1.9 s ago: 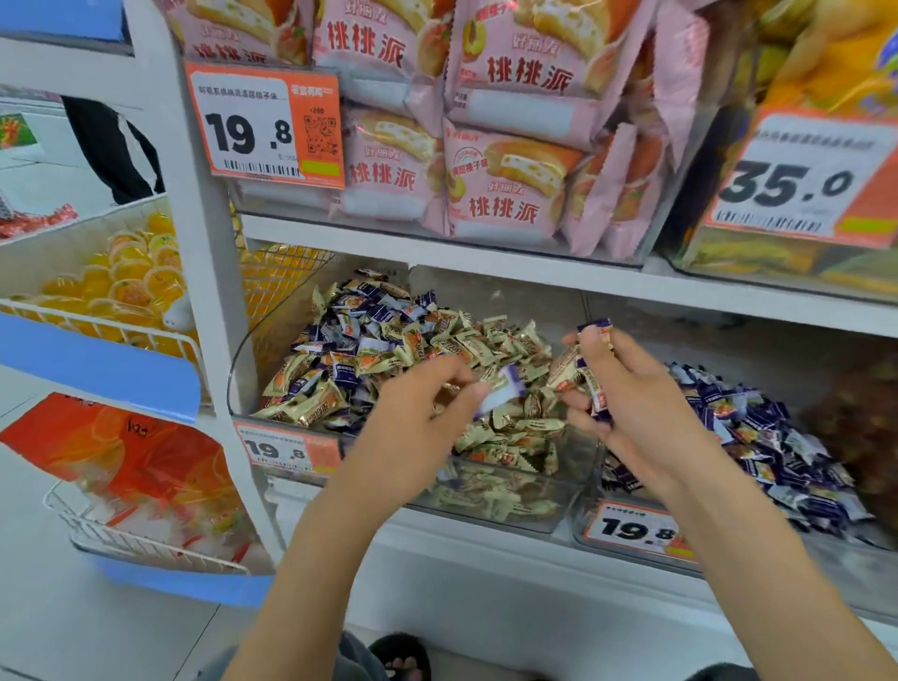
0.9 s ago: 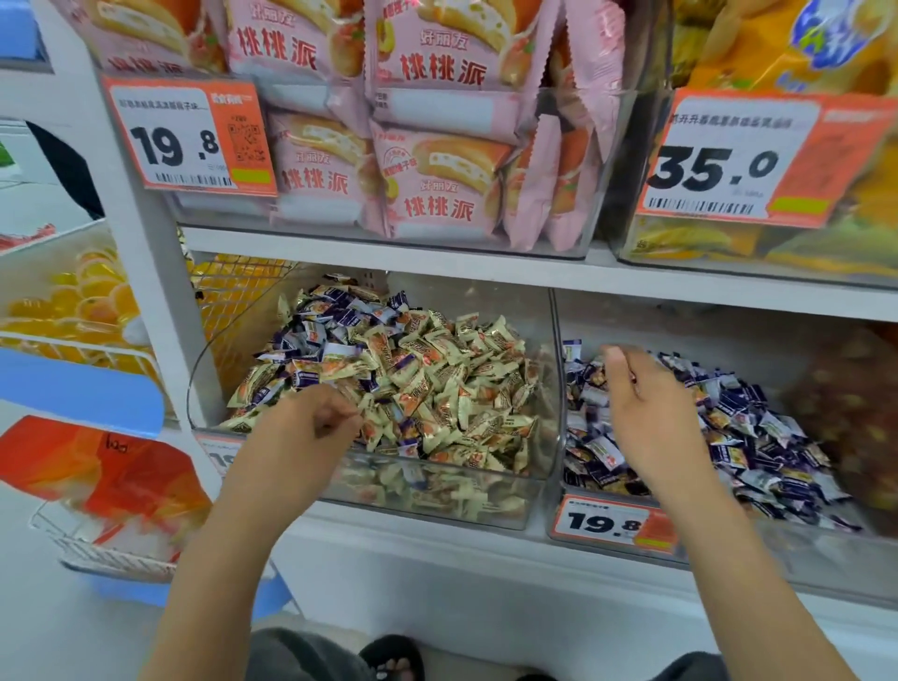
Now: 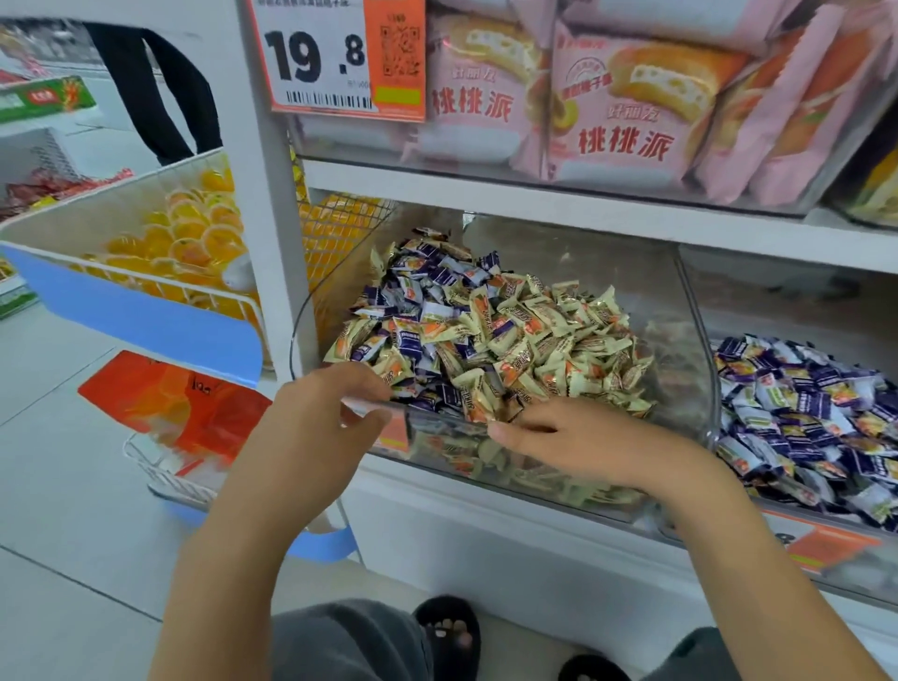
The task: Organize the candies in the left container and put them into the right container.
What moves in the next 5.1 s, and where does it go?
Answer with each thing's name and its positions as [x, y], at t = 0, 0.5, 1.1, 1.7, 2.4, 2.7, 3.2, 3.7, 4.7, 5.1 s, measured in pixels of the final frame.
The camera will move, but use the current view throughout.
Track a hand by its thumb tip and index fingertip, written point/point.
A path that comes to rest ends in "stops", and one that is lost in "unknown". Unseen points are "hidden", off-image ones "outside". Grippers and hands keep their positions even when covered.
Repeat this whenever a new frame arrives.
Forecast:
small bunch of purple wrapped candies: hidden hidden hidden hidden [534, 351] [700, 309] hidden hidden hidden hidden
handful of purple wrapped candies: hidden hidden hidden hidden hidden hidden hidden hidden [465, 378] [591, 309]
left hand: [388, 403]/[395, 396] [407, 414]/[416, 402] [425, 413]/[432, 399] [425, 419]/[435, 402] [453, 414]/[458, 398] [467, 421]/[474, 412] [434, 402]/[448, 400] [380, 408]/[389, 397] [403, 408]/[415, 391] [443, 406]/[455, 397]
right hand: [484, 426]/[510, 449] [458, 394]/[457, 357] [490, 376]/[495, 375] [521, 416]/[467, 356] [508, 348]/[514, 342] [678, 283]/[690, 300] [677, 291]/[657, 315] [391, 468]/[402, 379] [427, 362]/[455, 395] [571, 260]/[590, 302]

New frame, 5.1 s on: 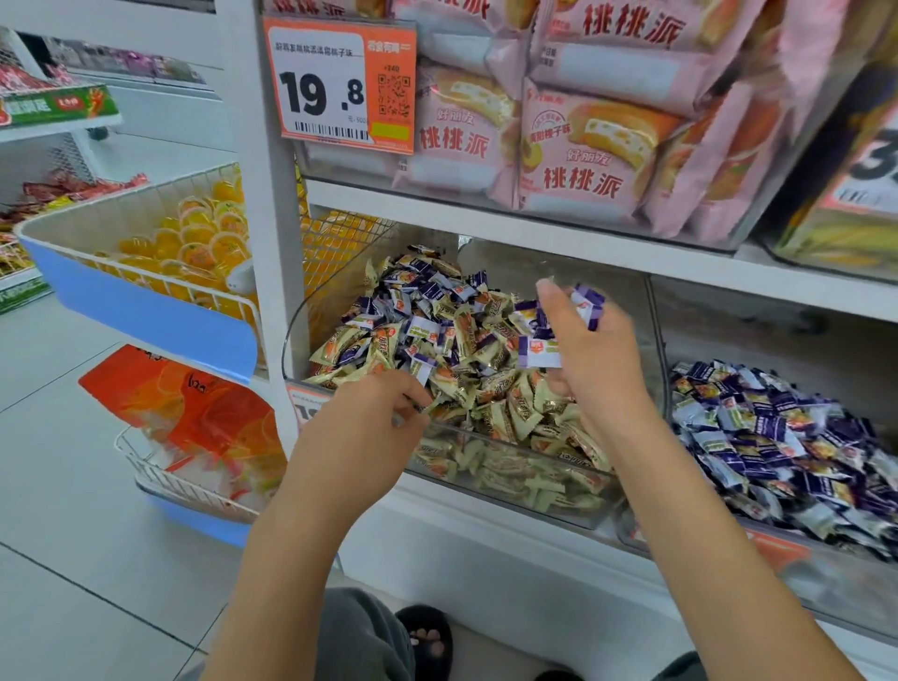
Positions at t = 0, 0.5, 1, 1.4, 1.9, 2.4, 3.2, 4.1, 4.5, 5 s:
handful of purple wrapped candies: [558, 324] [761, 380] hidden hidden hidden hidden hidden hidden hidden hidden
handful of purple wrapped candies: hidden hidden hidden hidden hidden hidden hidden [423, 342] [510, 341] [736, 331]
purple and white wrapped candy: hidden hidden hidden hidden hidden hidden hidden [311, 374] [314, 379] [456, 374]
left hand: [421, 407]/[433, 399] [468, 415]/[478, 410] [420, 408]/[432, 405] [377, 419]/[389, 417] [344, 419]/[354, 414] [355, 420]/[364, 415] [355, 425]/[366, 408] [307, 383]/[304, 371] [330, 378]/[332, 375] [471, 377]/[469, 359]
right hand: [542, 280]/[558, 318] [745, 352]/[710, 379] [635, 338]/[600, 343] [404, 401]/[379, 335] [376, 348]/[379, 327] [461, 325]/[450, 299] [342, 400]/[373, 390] [428, 305]/[417, 345] [510, 283]/[488, 316] [769, 305]/[726, 345]

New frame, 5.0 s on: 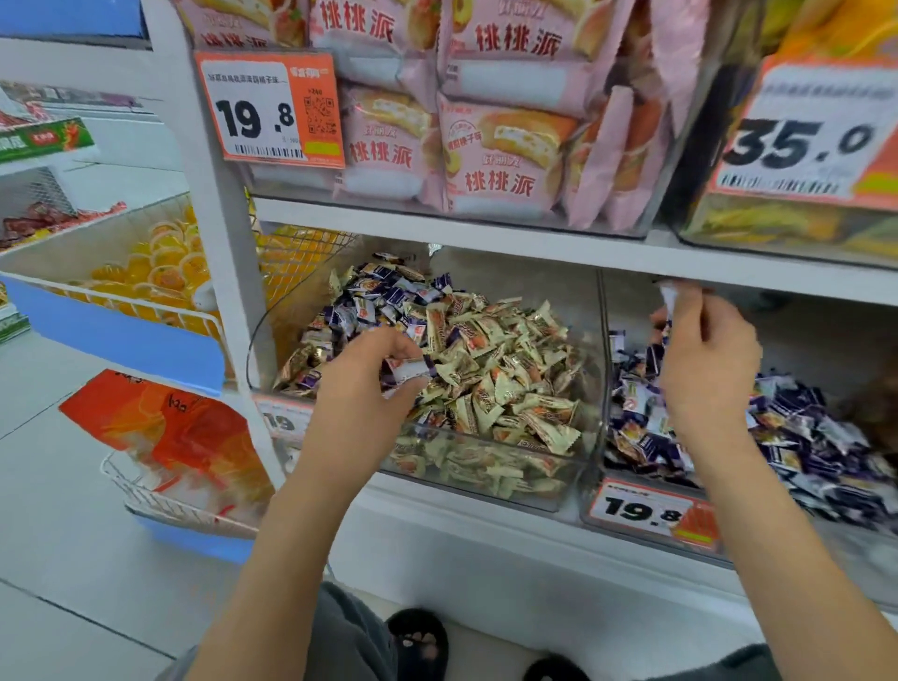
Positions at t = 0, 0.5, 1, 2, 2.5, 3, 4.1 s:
purple and white wrapped candy: [408, 371] [575, 390] [570, 370] hidden hidden hidden hidden
handful of purple wrapped candies: hidden hidden hidden hidden hidden [355, 371] [436, 324]
left hand: [425, 373]/[419, 356] [588, 404]/[581, 378] [575, 384]/[558, 365] [320, 392]/[317, 382] [342, 376]/[337, 348] [332, 343]/[329, 327] [380, 326]/[372, 318]
right hand: [692, 286]/[659, 326] [577, 377]/[569, 344] [568, 378]/[555, 363] [356, 395]/[351, 331] [453, 345]/[437, 353] [359, 403]/[342, 332] [419, 298]/[418, 297]

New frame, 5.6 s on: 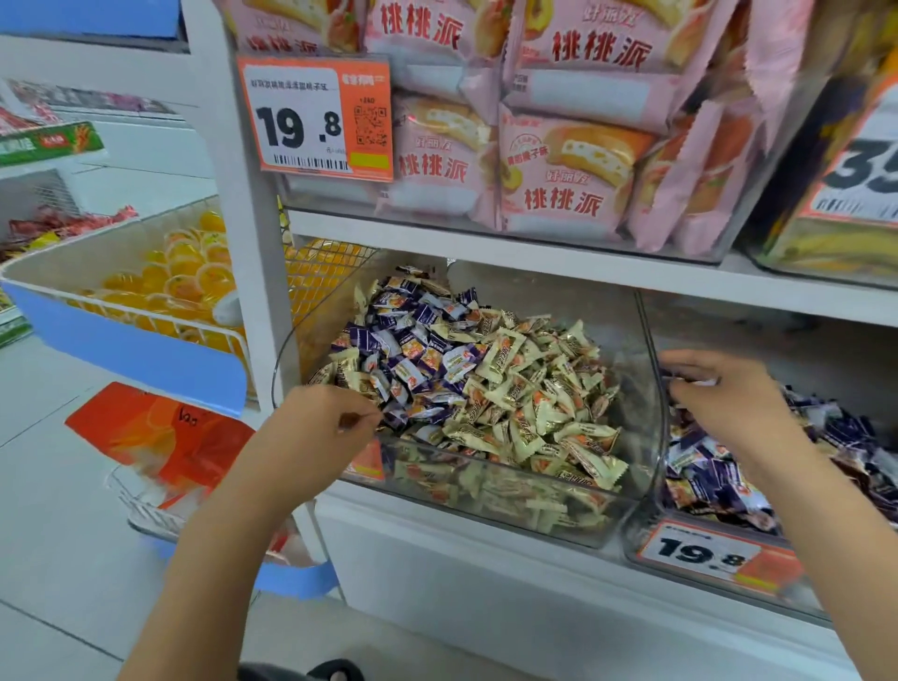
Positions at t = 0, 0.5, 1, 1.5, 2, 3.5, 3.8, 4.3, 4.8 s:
handful of purple wrapped candies: hidden hidden [393, 389] [427, 363] [601, 337] hidden hidden hidden hidden
purple and white wrapped candy: hidden hidden hidden hidden hidden [426, 430] [555, 326] hidden hidden
left hand: [374, 413]/[377, 429] [348, 399]/[372, 394] [342, 396]/[362, 387] [350, 386]/[367, 386] [453, 423]/[469, 427] [355, 438]/[371, 407] [397, 433]/[412, 422] [461, 435]/[438, 449] [481, 430]/[486, 429]
right hand: [664, 379]/[648, 354] [417, 410]/[406, 366] [373, 424]/[369, 376] [398, 364]/[397, 349] [575, 313]/[576, 309] [411, 433]/[404, 417] [544, 330]/[542, 310] [505, 424]/[470, 433] [500, 418]/[472, 397]

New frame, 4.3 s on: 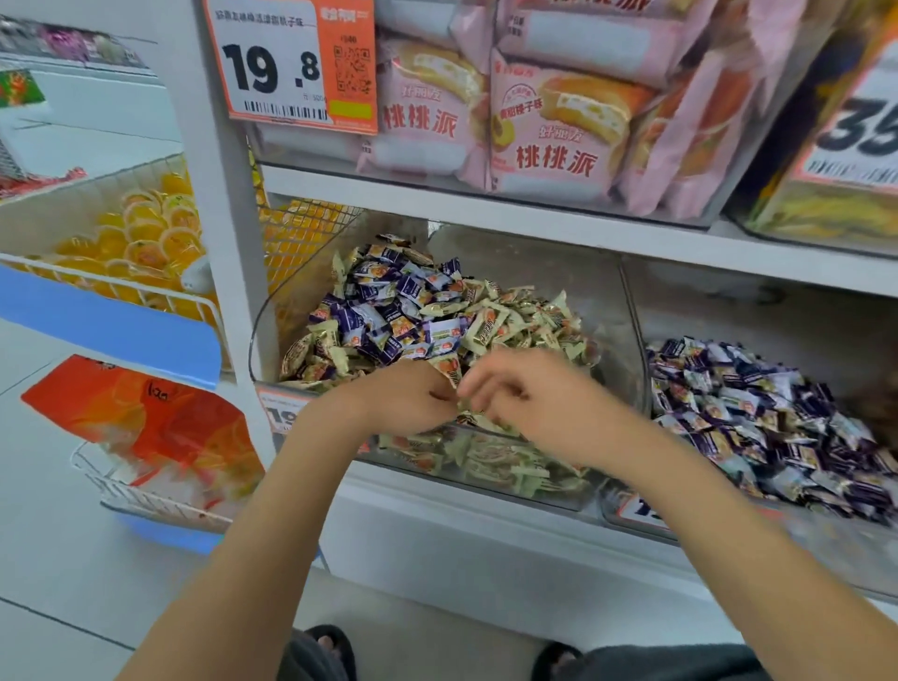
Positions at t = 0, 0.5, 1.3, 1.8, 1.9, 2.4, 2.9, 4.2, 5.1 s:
small bunch of purple wrapped candies: hidden [459, 394] [691, 322] hidden hidden hidden hidden hidden hidden
small bunch of purple wrapped candies: hidden hidden hidden [444, 336] [440, 346] [404, 351] [455, 318] hidden hidden
left hand: [446, 405]/[423, 418] [466, 400]/[471, 399] [426, 362]/[437, 351] [365, 384]/[384, 379] [368, 387]/[386, 380] [365, 394]/[388, 388] [373, 402]/[404, 396] [385, 414]/[392, 413] [382, 419]/[392, 410]
right hand: [492, 392]/[457, 401] [485, 387]/[457, 367] [676, 309]/[670, 303] [466, 341]/[445, 331] [430, 359]/[425, 326] [392, 365]/[398, 316] [448, 324]/[445, 295] [471, 414]/[401, 405] [434, 415]/[421, 381]

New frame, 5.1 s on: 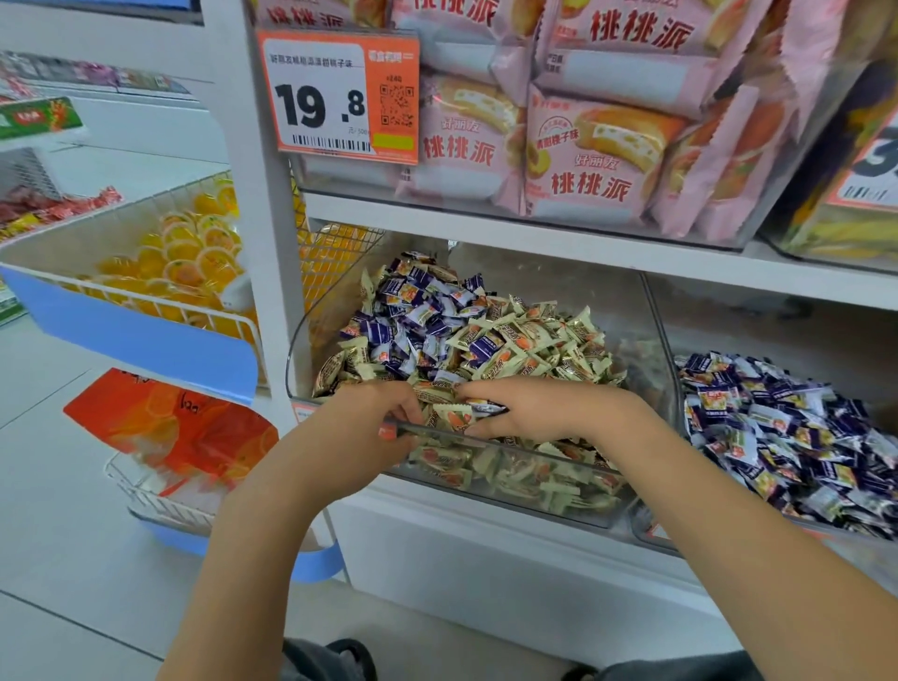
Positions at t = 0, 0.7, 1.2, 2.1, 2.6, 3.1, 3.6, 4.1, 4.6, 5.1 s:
small bunch of purple wrapped candies: [481, 410] [724, 324] hidden hidden hidden hidden hidden hidden hidden hidden
small bunch of purple wrapped candies: hidden hidden hidden hidden hidden [492, 319] [692, 338] hidden hidden hidden
left hand: [415, 435]/[424, 426] [412, 424]/[424, 428] [424, 434]/[429, 433] [427, 432]/[435, 421] [434, 439]/[437, 416] [436, 443]/[438, 415] [436, 446]/[427, 434] [444, 438]/[442, 420] [438, 435]/[444, 400] [441, 440]/[442, 401]
right hand: [463, 431]/[449, 396] [718, 310]/[704, 343] [532, 351]/[534, 352] [476, 358]/[465, 341] [501, 363]/[475, 361] [476, 330]/[469, 311] [682, 334]/[660, 313] [541, 357]/[512, 356] [489, 394]/[492, 365] [451, 341]/[466, 339]

